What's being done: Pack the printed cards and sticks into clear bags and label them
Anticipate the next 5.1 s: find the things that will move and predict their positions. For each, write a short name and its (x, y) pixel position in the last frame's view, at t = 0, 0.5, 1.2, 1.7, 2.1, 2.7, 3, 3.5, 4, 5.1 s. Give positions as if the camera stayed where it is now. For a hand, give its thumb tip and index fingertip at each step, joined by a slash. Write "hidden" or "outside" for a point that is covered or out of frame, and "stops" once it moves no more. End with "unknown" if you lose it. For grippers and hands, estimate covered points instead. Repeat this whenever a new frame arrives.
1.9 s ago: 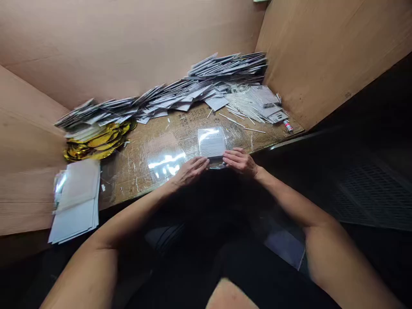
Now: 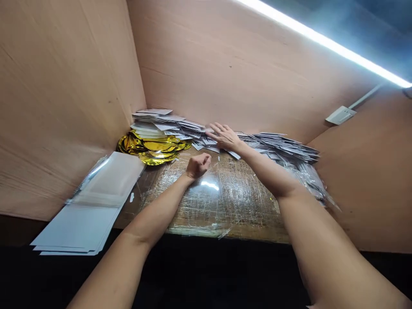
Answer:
thick stack of printed cards: hidden (211, 132) (215, 167) (216, 166) (218, 168) (220, 162) (223, 166) (224, 162) (231, 165) (221, 156)
left hand: (210, 160)/(211, 162) (214, 164)/(214, 165) (215, 163)/(216, 160) (215, 156)/(215, 158) (220, 164)/(215, 159) (216, 160)/(211, 158) (217, 159)/(214, 159) (223, 167)/(218, 162) (224, 165)/(221, 162) (219, 162)/(218, 160)
right hand: (217, 141)/(207, 132) (218, 133)/(216, 131) (231, 166)/(228, 160) (232, 167)/(235, 169) (237, 172)/(234, 168) (244, 167)/(244, 164) (240, 171)/(240, 167) (244, 167)/(244, 164) (255, 175)/(252, 171) (286, 204)/(290, 199)

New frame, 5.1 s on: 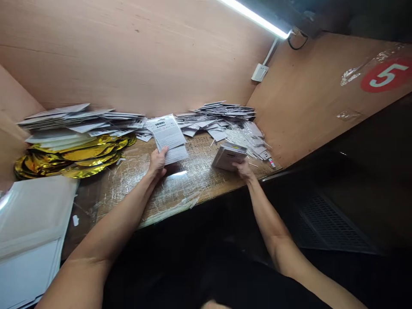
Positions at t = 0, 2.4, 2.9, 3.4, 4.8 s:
thick stack of printed cards: (169, 139) (184, 158) (161, 159) (160, 159) (166, 143)
left hand: (170, 146)/(169, 145) (176, 157)/(176, 149) unknown
right hand: (234, 159)/(238, 154) (221, 166)/(228, 164) (216, 158)/(221, 153) (159, 158)/(162, 150) (207, 116)/(205, 116)

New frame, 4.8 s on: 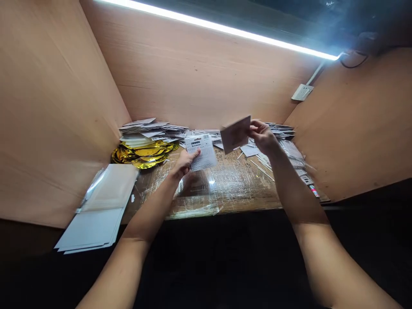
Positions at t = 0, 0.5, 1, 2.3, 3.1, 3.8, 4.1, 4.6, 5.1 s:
thick stack of printed cards: (202, 152) (230, 169) (245, 178) (239, 223) (241, 231) (238, 240) (241, 242) (249, 233) (247, 217)
clear plastic bag: hidden hidden hidden (207, 191) (191, 184) (224, 201) (229, 198) (247, 199) (250, 191)
left hand: (202, 151)/(198, 148) (226, 158)/(228, 160) (251, 189)/(240, 174) (244, 226)/(237, 214) (186, 186)/(182, 195) (228, 211)/(219, 200) (228, 202)/(222, 202) (238, 207)/(227, 206) (240, 204)/(233, 205)
right hand: (240, 132)/(238, 132) (227, 176)/(224, 168) (251, 194)/(246, 176) (260, 256)/(241, 220) (247, 228)/(242, 221) (242, 232)/(230, 229) (247, 236)/(234, 231) (248, 227)/(246, 228) (249, 211)/(256, 205)

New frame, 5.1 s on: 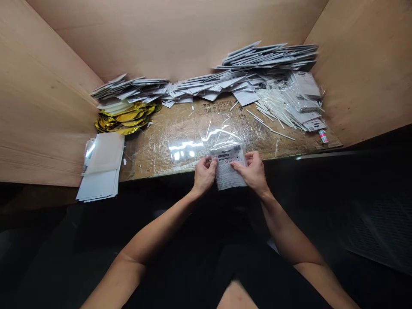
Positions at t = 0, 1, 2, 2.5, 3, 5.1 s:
thick stack of printed cards: (229, 168) (229, 131) (238, 130) (242, 134) (239, 128) (242, 142)
clear plastic bag: (224, 142) (231, 131) (240, 134) (244, 139) (242, 134) (242, 149)
right hand: (231, 163)/(242, 157) (242, 142)/(242, 137) (247, 146)/(252, 132) (226, 165)/(228, 154) (235, 160)/(230, 154) (279, 189)/(276, 187)

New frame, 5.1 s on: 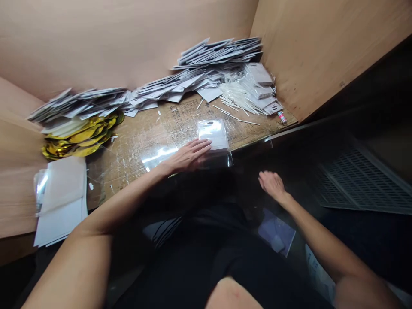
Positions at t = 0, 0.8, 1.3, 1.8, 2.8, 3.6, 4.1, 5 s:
thick stack of printed cards: (213, 137) (211, 137) (211, 135) (290, 115) (260, 103) stops
clear plastic bag: (214, 144) (212, 137) (211, 135) (289, 118) (260, 103) stops
small stack of printed cards: hidden hidden hidden hidden (143, 90) (138, 119) (144, 115) (130, 119)
left hand: (202, 161)/(214, 148) (202, 138)/(201, 150) (208, 135)/(201, 140) (189, 147)/(190, 150) (133, 116)/(137, 118) (127, 112)/(142, 113) (144, 119)/(145, 116) (133, 114)/(135, 113)
right hand: (257, 173)/(254, 172) (227, 135)/(225, 145) (220, 125)/(221, 134) (302, 101)/(301, 112) (174, 84)/(182, 88) (156, 118)/(149, 118) (159, 92)/(162, 91) (167, 95)/(173, 91)

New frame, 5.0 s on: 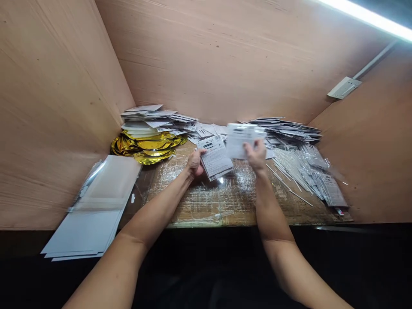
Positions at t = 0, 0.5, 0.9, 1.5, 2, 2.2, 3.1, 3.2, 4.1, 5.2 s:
small stack of printed cards: (217, 159) (213, 155) (226, 143) (281, 188) (265, 203) stops
small stack of printed cards: hidden hidden hidden hidden (218, 133) (212, 132) (220, 163) (219, 171) (208, 148) (201, 145)
printed card in clear sleeve: hidden hidden hidden hidden hidden hidden (223, 148) (237, 135) (245, 151) (230, 106)
left hand: (210, 149)/(209, 147) (204, 144)/(206, 145) (216, 153)/(211, 150) (221, 160)/(214, 161) (214, 152)/(208, 155) (211, 149)/(206, 153) (218, 161)/(219, 156) (218, 162)/(218, 158) (195, 142)/(199, 139) (199, 147)/(194, 143)
right hand: (244, 146)/(249, 143) (249, 143)/(262, 138) (228, 150)/(243, 144) (269, 175)/(266, 167) (241, 152)/(243, 149) (214, 140)/(217, 130) (230, 150)/(231, 147) (242, 137)/(241, 137) (246, 153)/(240, 152) (236, 115)/(238, 105)

